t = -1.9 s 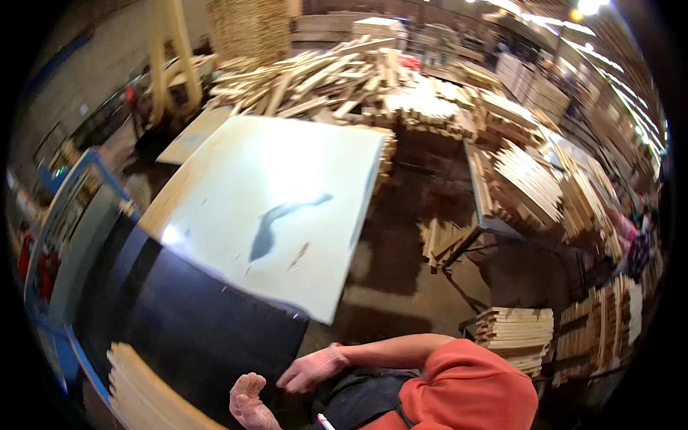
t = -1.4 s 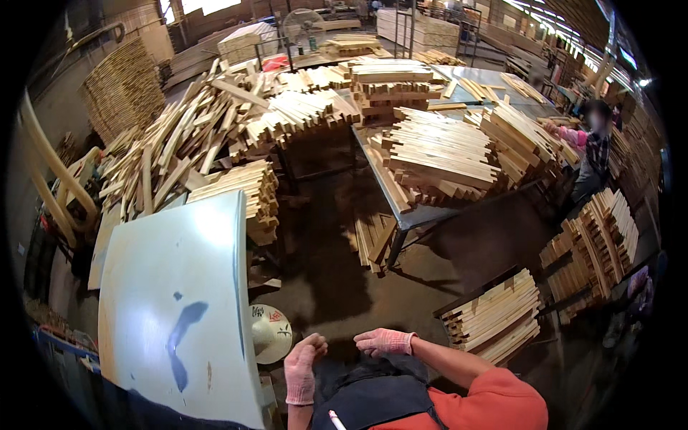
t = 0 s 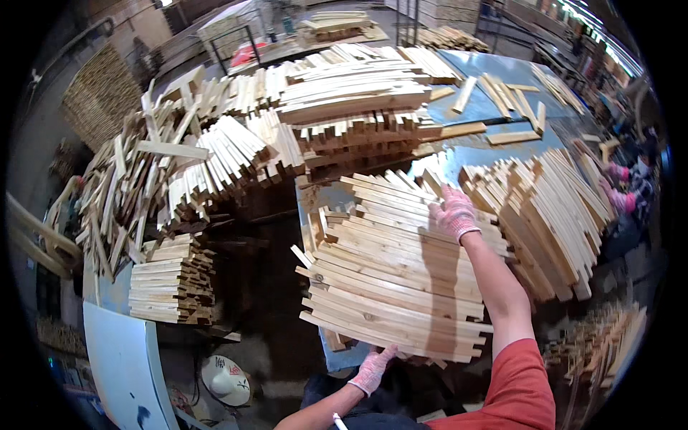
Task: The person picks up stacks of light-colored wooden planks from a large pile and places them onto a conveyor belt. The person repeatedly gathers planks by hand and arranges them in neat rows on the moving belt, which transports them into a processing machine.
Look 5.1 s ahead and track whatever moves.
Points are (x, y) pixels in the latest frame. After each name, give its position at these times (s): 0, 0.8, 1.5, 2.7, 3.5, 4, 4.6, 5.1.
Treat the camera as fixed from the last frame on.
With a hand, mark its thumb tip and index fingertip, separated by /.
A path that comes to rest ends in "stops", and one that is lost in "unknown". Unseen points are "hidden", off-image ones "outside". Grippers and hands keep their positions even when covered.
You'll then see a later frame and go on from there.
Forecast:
bundle of pale wooden strips: (398, 269) (393, 281) (392, 279) (163, 429) outside outside stops
left hand: (393, 345)/(389, 340) (385, 346)/(383, 341) (389, 356)/(374, 346) outside outside unknown
right hand: (433, 206)/(446, 186) (438, 219)/(453, 227) (434, 216)/(453, 231) (133, 373)/(144, 357) (133, 411)/(137, 402) outside outside outside

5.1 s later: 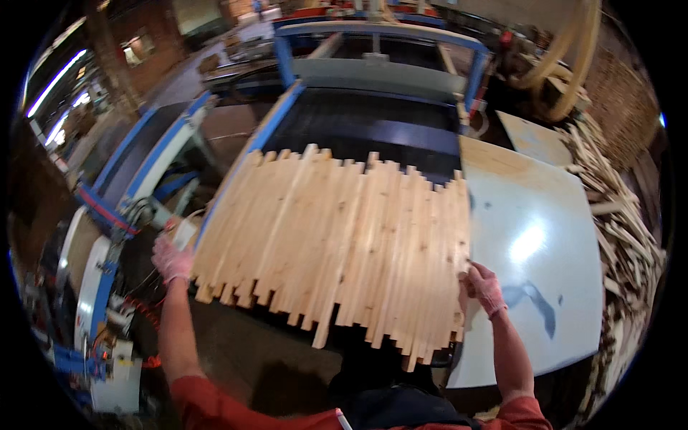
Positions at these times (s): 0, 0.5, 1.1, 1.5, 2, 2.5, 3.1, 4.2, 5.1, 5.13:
bundle of pale wooden strips: (392, 253) (406, 219) (433, 132) (433, 132) (433, 132) (433, 132) hidden hidden hidden hidden
left hand: (188, 248)/(162, 235) (188, 241)/(173, 225) (398, 370)/(408, 369) (371, 369)/(384, 366) (406, 363)/(416, 367) (478, 414)/(477, 416) outside unknown
right hand: (472, 269)/(466, 267) (466, 254)/(463, 249) (473, 269)/(472, 264) (449, 239)/(459, 231) (468, 304)/(468, 293) (497, 411)/(497, 405) outside unknown

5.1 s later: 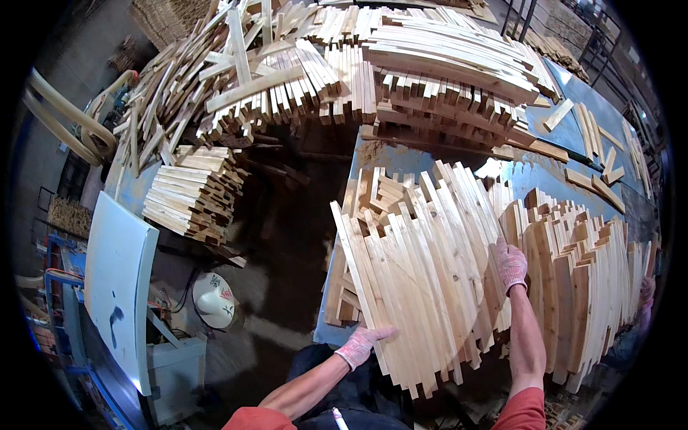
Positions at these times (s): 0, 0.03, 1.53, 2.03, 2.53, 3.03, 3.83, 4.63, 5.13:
bundle of pale wooden strips: (425, 279) (423, 280) (138, 337) (122, 335) (120, 383) (126, 410) (111, 392) stops
left hand: (392, 330)/(391, 318) (392, 331)/(390, 318) (140, 374)/(145, 369) (116, 362)/(127, 364) (121, 396)/(122, 404) (129, 422)/(131, 429) (117, 378)/(124, 375) (221, 334)/(223, 342) (353, 358)/(358, 357)
right hand: (500, 241)/(503, 253) (500, 241)/(503, 253) (123, 288)/(137, 274) (113, 301)/(123, 291) (114, 362)/(120, 358) (122, 401)/(127, 394) (150, 387)/(155, 385) (321, 379)/(319, 384) (433, 276)/(456, 267)

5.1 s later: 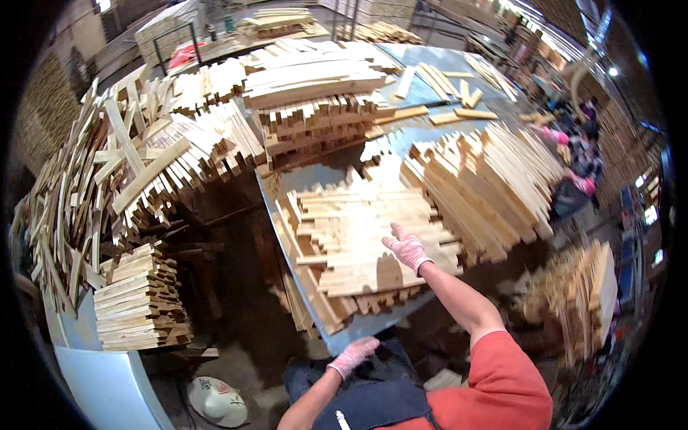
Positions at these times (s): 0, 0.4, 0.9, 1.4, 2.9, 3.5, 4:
bundle of pale wooden strips: (371, 242) (372, 241) (370, 258) (370, 277) outside hidden hidden
left hand: (374, 342)/(375, 342) (396, 305)/(402, 310) (406, 302)/(405, 301) (417, 316)/(403, 313) unknown
right hand: (380, 241)/(391, 226) (364, 195)/(370, 191) (369, 215)/(383, 219) (374, 223)/(389, 226) outside unknown

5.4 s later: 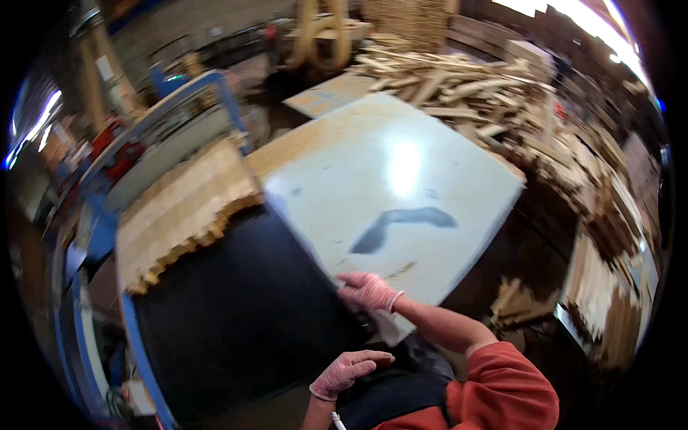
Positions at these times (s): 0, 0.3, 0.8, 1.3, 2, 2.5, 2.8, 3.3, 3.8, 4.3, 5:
flat pale wooden plank: (542, 150) (542, 150) (542, 150) (542, 150) (543, 152) (543, 147) (516, 79) stops
long wide wooden plank: (543, 117) (543, 117) (543, 117) (543, 117) (543, 117) (543, 117) (543, 117) (540, 119) (544, 112) (556, 114) (541, 141)
knotty wooden plank: hidden hidden hidden hidden (540, 127) (540, 127) (540, 127) (532, 132) (531, 104) (540, 95) (521, 73)
short wide wooden plank: hidden hidden hidden (536, 126) (536, 126) (536, 126) (536, 126) (530, 118) (543, 113) (546, 98) (538, 129)
left hand: (370, 364)/(384, 359) (434, 335)/(439, 335) (525, 289)/(522, 292) (549, 225)/(544, 229) (533, 163)/(528, 147) (526, 151)/(521, 143) (515, 100)/(508, 90) (522, 132)/(522, 136) (517, 122)/(518, 126) (533, 129)/(528, 131) (529, 151)/(524, 151)
right hand: (341, 290)/(338, 277) (434, 306)/(424, 301) (515, 318)/(517, 322) (533, 286)/(533, 290) (558, 163)/(556, 166) (571, 158)/(570, 159) (545, 143)/(547, 147) (542, 135)/(538, 138) (548, 121)/(542, 117) (561, 117)/(554, 115) (552, 145)/(548, 139)

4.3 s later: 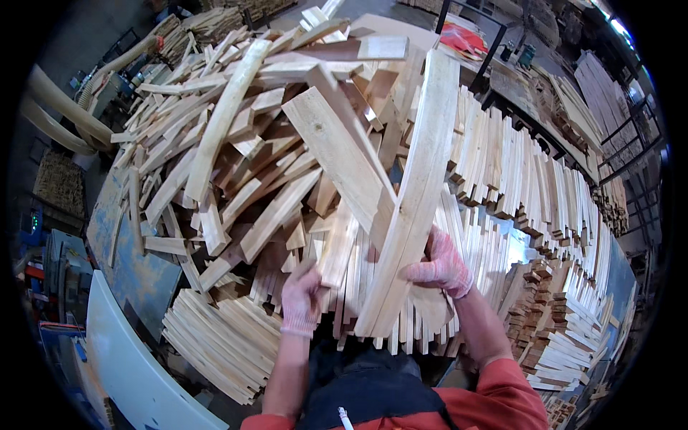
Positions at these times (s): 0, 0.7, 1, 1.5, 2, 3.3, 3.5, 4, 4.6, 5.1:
long wide wooden plank: (417, 193) (323, 317) (334, 320) (196, 108) (268, 50) hidden hidden hidden hidden hidden
knotty wooden plank: (349, 134) (248, 96) (248, 96) hidden hidden hidden hidden hidden hidden hidden
short wide wooden plank: (349, 177) (336, 261) (353, 255) (247, 86) hidden hidden hidden hidden hidden hidden
small bunch of thin wooden strips: (439, 267) (439, 267) (439, 267) (439, 267) (439, 267) (427, 268) (424, 269) (430, 270) (452, 267) (454, 266)
layer of thin wooden strips: hidden (351, 283) (351, 283) (351, 283) (351, 283) (369, 295) (364, 297) (379, 280) (418, 290) (393, 295)
left hand: (312, 272)/(313, 259) (263, 372)/(260, 361) (260, 372)/(259, 362) (141, 248)/(150, 219) (313, 287)/(296, 275) (313, 279)/(299, 272) (312, 277)/(298, 270) (309, 279)/(295, 269) (312, 284)/(296, 271) (307, 279)/(295, 271)
right hand: (403, 269)/(395, 224) (379, 303)/(389, 253) (391, 313)/(401, 280) (301, 138)/(335, 81) (423, 243)/(438, 225) (422, 338)/(447, 333) (425, 334)/(451, 331) (422, 340)/(447, 332) (408, 298)/(430, 289) (416, 303)/(431, 286)

